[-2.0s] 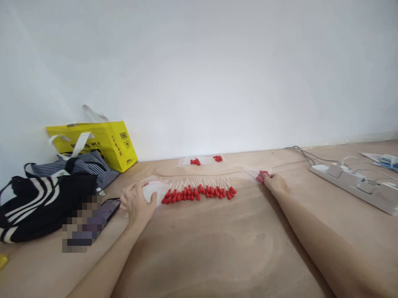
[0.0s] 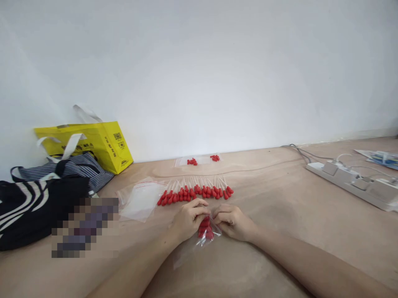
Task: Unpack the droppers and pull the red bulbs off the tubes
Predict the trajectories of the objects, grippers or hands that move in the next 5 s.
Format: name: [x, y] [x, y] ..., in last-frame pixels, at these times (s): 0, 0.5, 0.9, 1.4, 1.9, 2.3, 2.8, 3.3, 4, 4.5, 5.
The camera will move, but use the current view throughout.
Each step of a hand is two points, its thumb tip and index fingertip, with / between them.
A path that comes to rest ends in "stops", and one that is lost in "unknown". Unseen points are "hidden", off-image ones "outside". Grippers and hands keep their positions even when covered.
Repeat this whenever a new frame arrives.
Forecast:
clear zip bag: [198, 237] [197, 238] [194, 239] [195, 240] [204, 229] [206, 228] [205, 227] [204, 226] [208, 223] stops
bunch of red-bulb droppers: [204, 224] [204, 223] [202, 227] [203, 227] [205, 218] [205, 220] [207, 220] [209, 217] [230, 201] [228, 184] [227, 188]
left hand: [204, 212]/[211, 216] [204, 212]/[210, 216] [204, 214]/[210, 219] [203, 215]/[210, 221] [203, 223]/[207, 204] [202, 236]/[204, 210] [205, 235]/[205, 205] [206, 234]/[204, 203] [205, 231]/[204, 205] stops
right hand: [218, 221]/[215, 229] [215, 220]/[210, 221] [217, 220]/[213, 225] [216, 220]/[216, 227] [222, 217]/[222, 221] [221, 221]/[215, 225] [212, 228]/[213, 220] [210, 226]/[212, 221] [230, 200]/[233, 199] [227, 181]/[223, 180] [221, 194]/[221, 181]

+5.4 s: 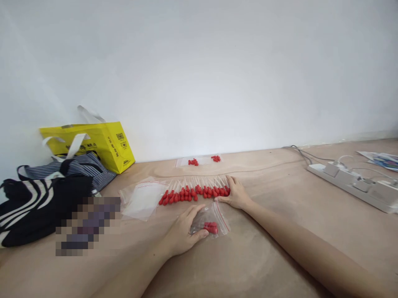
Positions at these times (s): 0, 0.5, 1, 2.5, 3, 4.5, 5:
clear zip bag: [210, 223] [210, 222] [209, 224] [211, 227] [206, 229] [134, 211] [134, 211]
small bunch of red-bulb droppers: [211, 227] [211, 227] [211, 225] [241, 209] [236, 182] stops
left hand: [206, 232]/[206, 207] [206, 232]/[206, 207] [205, 229]/[207, 212] [202, 222]/[204, 209] [198, 221]/[195, 211] [165, 195]/[168, 190] [193, 216]/[196, 211]
right hand: [217, 199]/[225, 175] [215, 194]/[221, 175] [220, 220]/[219, 220] [245, 215]/[243, 210] [232, 183]/[233, 184] [233, 187]/[232, 187] [220, 229]/[212, 211]

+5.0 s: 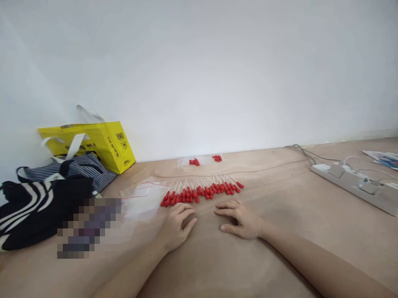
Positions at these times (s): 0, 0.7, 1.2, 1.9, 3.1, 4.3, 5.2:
red rubber bulb: hidden hidden [204, 209] [206, 211] [199, 211] [174, 214] [174, 214]
clear dropper tube: hidden hidden [216, 209] [213, 211] [213, 209] [202, 213] [202, 213]
red rubber bulb: hidden hidden hidden hidden hidden [165, 202] [196, 208]
clear dropper tube: hidden hidden hidden hidden hidden [175, 188] [209, 200]
left hand: [195, 218]/[197, 213] [191, 193]/[188, 196] [199, 211]/[200, 210] [204, 211]/[208, 209] [195, 212]/[200, 213] [171, 205]/[169, 203] [192, 209]/[192, 209]
right hand: [223, 232]/[214, 213] [223, 230]/[215, 214] [217, 215]/[213, 204] [211, 211]/[209, 212] [217, 209]/[215, 211] [211, 215]/[207, 215] [218, 210]/[214, 195]

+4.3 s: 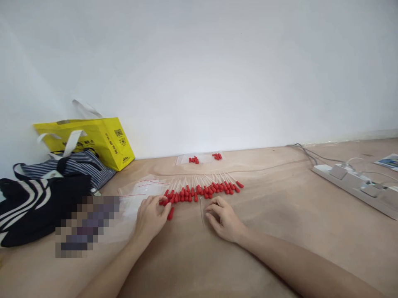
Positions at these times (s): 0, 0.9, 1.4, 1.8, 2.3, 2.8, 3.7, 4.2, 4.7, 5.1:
red rubber bulb: [164, 201] [195, 207] [205, 213] [206, 215] [205, 216] [198, 214] hidden hidden hidden [164, 209]
clear dropper tube: [173, 187] [208, 200] [211, 212] [212, 215] [211, 215] [213, 212] [202, 208] [202, 213] stops
red rubber bulb: hidden hidden hidden hidden hidden hidden hidden [167, 196] [171, 191] [202, 212]
clear dropper tube: hidden hidden hidden hidden hidden hidden hidden [176, 184] [181, 182] [213, 210]
left hand: [170, 204]/[168, 202] [191, 209]/[191, 208] [205, 215]/[209, 211] [204, 215]/[205, 218] [202, 215]/[205, 220] [196, 214]/[201, 215] [170, 207]/[167, 207] [173, 192]/[169, 196] [168, 193]/[168, 195] [200, 212]/[201, 212]
right hand: [210, 215]/[205, 214] [216, 210]/[213, 195] [212, 212]/[210, 213] [213, 214]/[214, 219] [213, 216]/[213, 221] [217, 213]/[215, 216] [202, 218]/[198, 211] [213, 219]/[209, 213] [220, 213]/[214, 205] [214, 214]/[210, 205]

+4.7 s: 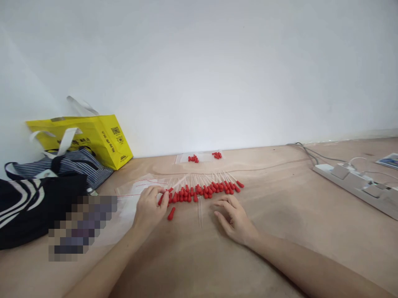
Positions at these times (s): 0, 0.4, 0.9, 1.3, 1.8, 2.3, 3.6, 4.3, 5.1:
red rubber bulb: [169, 191] [201, 212] [207, 210] [207, 214] [205, 217] [195, 214] [170, 209] stops
clear dropper tube: [180, 181] [212, 211] [213, 213] [213, 214] [212, 217] [215, 209] [204, 211] [207, 215] hidden
red rubber bulb: hidden hidden hidden hidden hidden hidden [165, 199] [173, 193] [207, 212]
clear dropper tube: hidden hidden hidden hidden hidden hidden [171, 186] [183, 181] [214, 212]
left hand: [166, 193]/[166, 196] [199, 213]/[201, 212] [205, 212]/[209, 208] [204, 214]/[209, 213] [200, 215]/[207, 218] [190, 213]/[196, 212] [165, 191]/[160, 197] [169, 195]/[167, 200] [206, 213]/[207, 208]
right hand: [219, 214]/[214, 205] [214, 215]/[210, 205] [212, 211]/[208, 209] [217, 213]/[210, 214] [214, 214]/[212, 218] [221, 211]/[214, 208] [207, 221]/[203, 213] [215, 230]/[217, 228] [216, 210]/[210, 211]

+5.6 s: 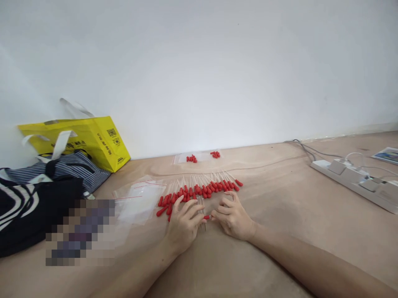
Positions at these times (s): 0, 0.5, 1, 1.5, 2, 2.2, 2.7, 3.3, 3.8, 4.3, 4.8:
red rubber bulb: [206, 217] [195, 212] [167, 202] [186, 207] stops
clear dropper tube: [213, 218] [217, 207] [207, 207] [205, 215] stops
red rubber bulb: hidden hidden hidden hidden [161, 201] [161, 199] [192, 210] [208, 214] [200, 214] [179, 212] [159, 210]
clear dropper tube: hidden hidden hidden hidden [169, 188] [169, 187] [203, 196] [214, 215] [215, 213] [213, 203] [208, 211]
left hand: [204, 217]/[206, 219] [193, 212]/[196, 211] [171, 206]/[168, 206] [165, 201]/[163, 203] [158, 203]/[157, 206] [159, 201]/[157, 205] [184, 214]/[186, 215] [206, 217]/[210, 212] [196, 214]/[202, 217] [163, 200]/[163, 193] [160, 203]/[155, 210]
right hand: [214, 215]/[212, 220] [221, 209]/[215, 208] [212, 215]/[207, 217] [209, 221]/[202, 216] [212, 220]/[207, 218] [212, 219]/[208, 217] [218, 209]/[213, 195] [214, 214]/[209, 214] [219, 212]/[217, 214] [223, 209]/[213, 205] [213, 221]/[208, 215]

